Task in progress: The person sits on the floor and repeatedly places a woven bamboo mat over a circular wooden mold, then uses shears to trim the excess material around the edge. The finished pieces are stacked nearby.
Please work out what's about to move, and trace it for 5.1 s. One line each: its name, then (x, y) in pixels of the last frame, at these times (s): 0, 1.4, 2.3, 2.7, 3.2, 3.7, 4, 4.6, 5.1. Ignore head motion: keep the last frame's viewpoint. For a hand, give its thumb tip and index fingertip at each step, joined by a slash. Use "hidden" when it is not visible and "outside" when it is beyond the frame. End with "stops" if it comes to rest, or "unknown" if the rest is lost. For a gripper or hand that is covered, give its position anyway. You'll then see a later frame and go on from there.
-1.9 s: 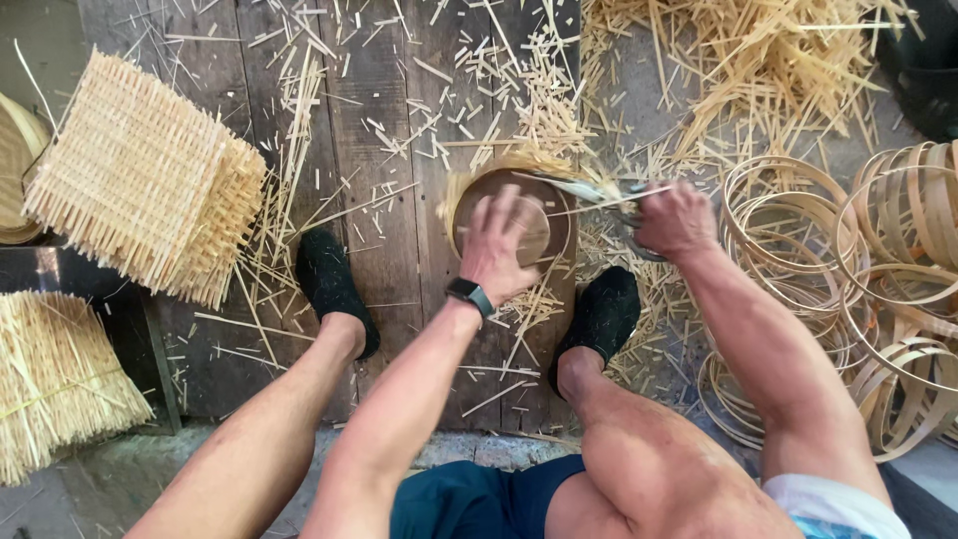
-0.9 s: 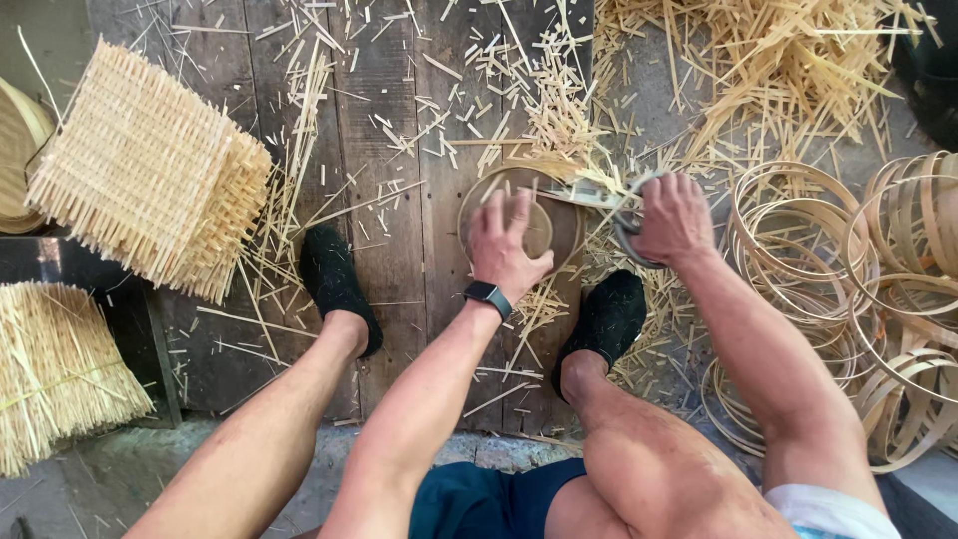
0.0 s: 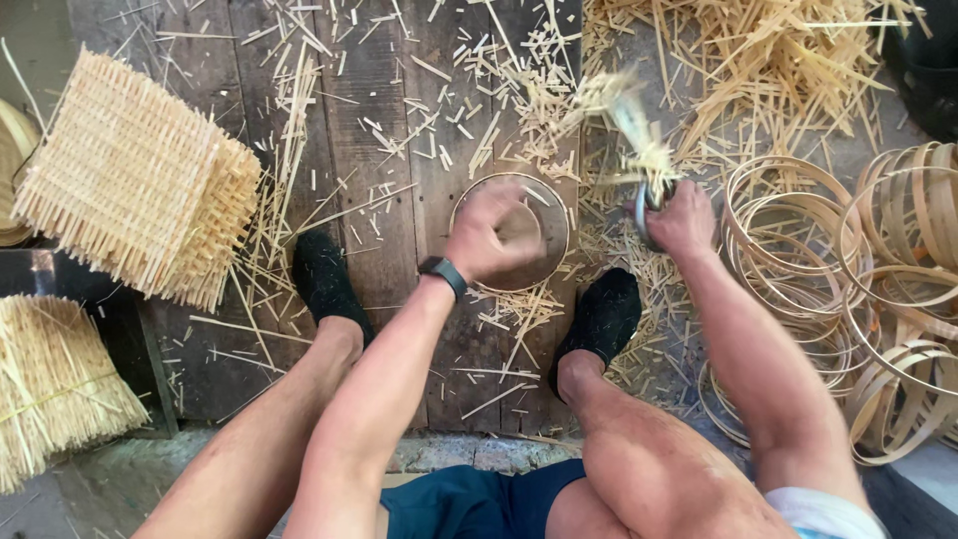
large metal shears: (648, 162) (676, 177) stops
round wooden mold: (510, 232) (528, 238) (572, 241) (629, 246) (618, 250) (520, 231) (515, 223) (515, 223) hidden
round woven bamboo tray: (510, 232) (532, 246) (544, 236) (481, 222) outside outside stops
square woven bamboo mat: (123, 168) (123, 168) (123, 168) (123, 168) (123, 168) (123, 168) (133, 185) (238, 134) (515, 227)
left hand: (524, 235)/(522, 189) (485, 257)/(487, 246) (536, 252)/(531, 213) (433, 196)/(440, 204) (436, 93)/(443, 107) (446, 207)/(436, 192) (226, 212)/(155, 185) (284, 204)/(294, 213) (471, 246)/(433, 222)
right hand: (641, 209)/(669, 205) (582, 263)/(579, 263) (551, 264)/(590, 218) (655, 269)/(643, 234) (647, 272)/(628, 250) (567, 243)/(557, 231) (589, 246)/(579, 244) (597, 233)/(582, 233) (572, 239)/(578, 219)

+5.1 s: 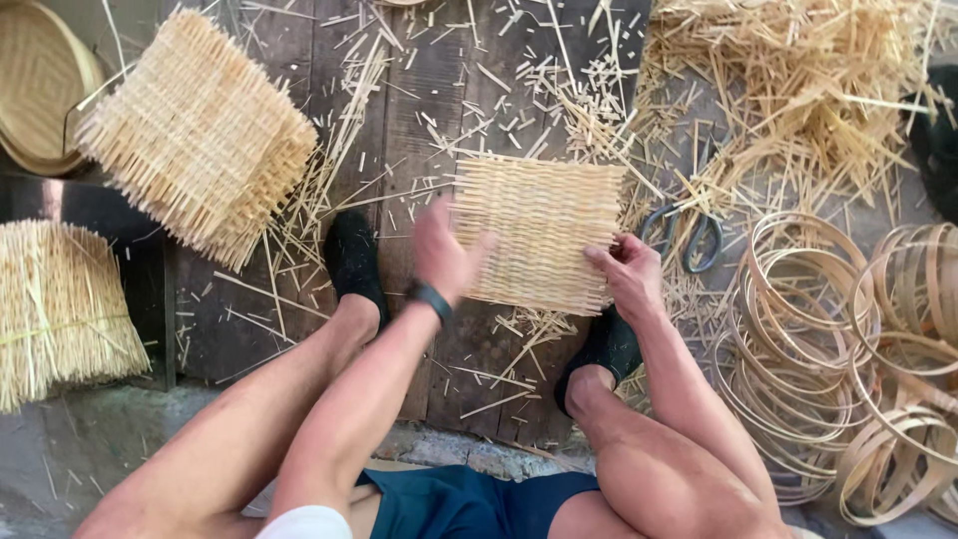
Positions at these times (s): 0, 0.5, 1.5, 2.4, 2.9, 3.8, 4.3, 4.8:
square woven bamboo mat: (536, 232) (535, 228) (549, 214) (549, 214) (549, 214) (549, 214) (527, 219) (545, 202)
thin bamboo hoop: hidden hidden (619, 242) (549, 225) (549, 218) (548, 218) (528, 230) (541, 210)
left hand: (490, 244)/(458, 216) (481, 232)/(470, 210) (548, 165)/(549, 216) (472, 168)/(477, 177) (492, 213)/(488, 205) (489, 211)/(486, 201) (498, 191)/(493, 184) (532, 155)/(538, 151)
right hand: (588, 251)/(594, 235) (669, 247)/(694, 234) (792, 206)/(763, 197) (641, 207)/(638, 205) (610, 223)/(620, 215) (611, 214)/(618, 211) (539, 254)/(564, 208) (513, 255)/(508, 202)

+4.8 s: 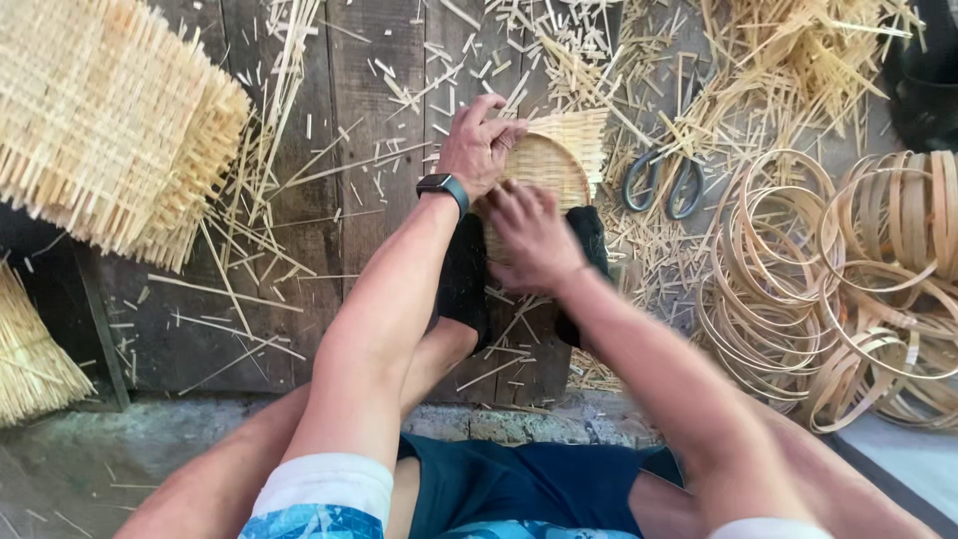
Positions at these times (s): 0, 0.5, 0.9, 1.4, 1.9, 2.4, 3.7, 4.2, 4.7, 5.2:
large metal shears: (672, 153) (672, 153) (672, 153) (679, 163) (662, 228) (628, 200) (623, 188) (616, 180) (613, 190) (624, 194)
round wooden mold: hidden hidden hidden (539, 203) (534, 201) (539, 203) (553, 216) (554, 215) (547, 216) (542, 215)
square woven bamboo mat: (536, 183) (531, 198) (570, 165) (542, 193) (535, 193) (541, 197) (554, 211) (549, 213) stops
thin bamboo hoop: (531, 192) (531, 200) (569, 168) hidden hidden hidden hidden hidden hidden hidden
left hand: (518, 126)/(523, 121) (526, 119)/(521, 130) (550, 190)/(542, 163) (549, 233)/(513, 185) (552, 240)/(573, 174) (562, 232)/(539, 164) (549, 256)/(570, 175) (569, 247)/(561, 172) (566, 250)/(563, 179) (579, 245)/(548, 174)
right hand: (502, 244)/(495, 185) (556, 128)/(549, 138) (773, 177)/(772, 175) (649, 209)/(690, 192) (637, 243)/(650, 243) (640, 213)/(663, 203) (647, 203)/(672, 185) (637, 203)/(662, 187) (641, 205)/(662, 188) (644, 204)/(663, 199)

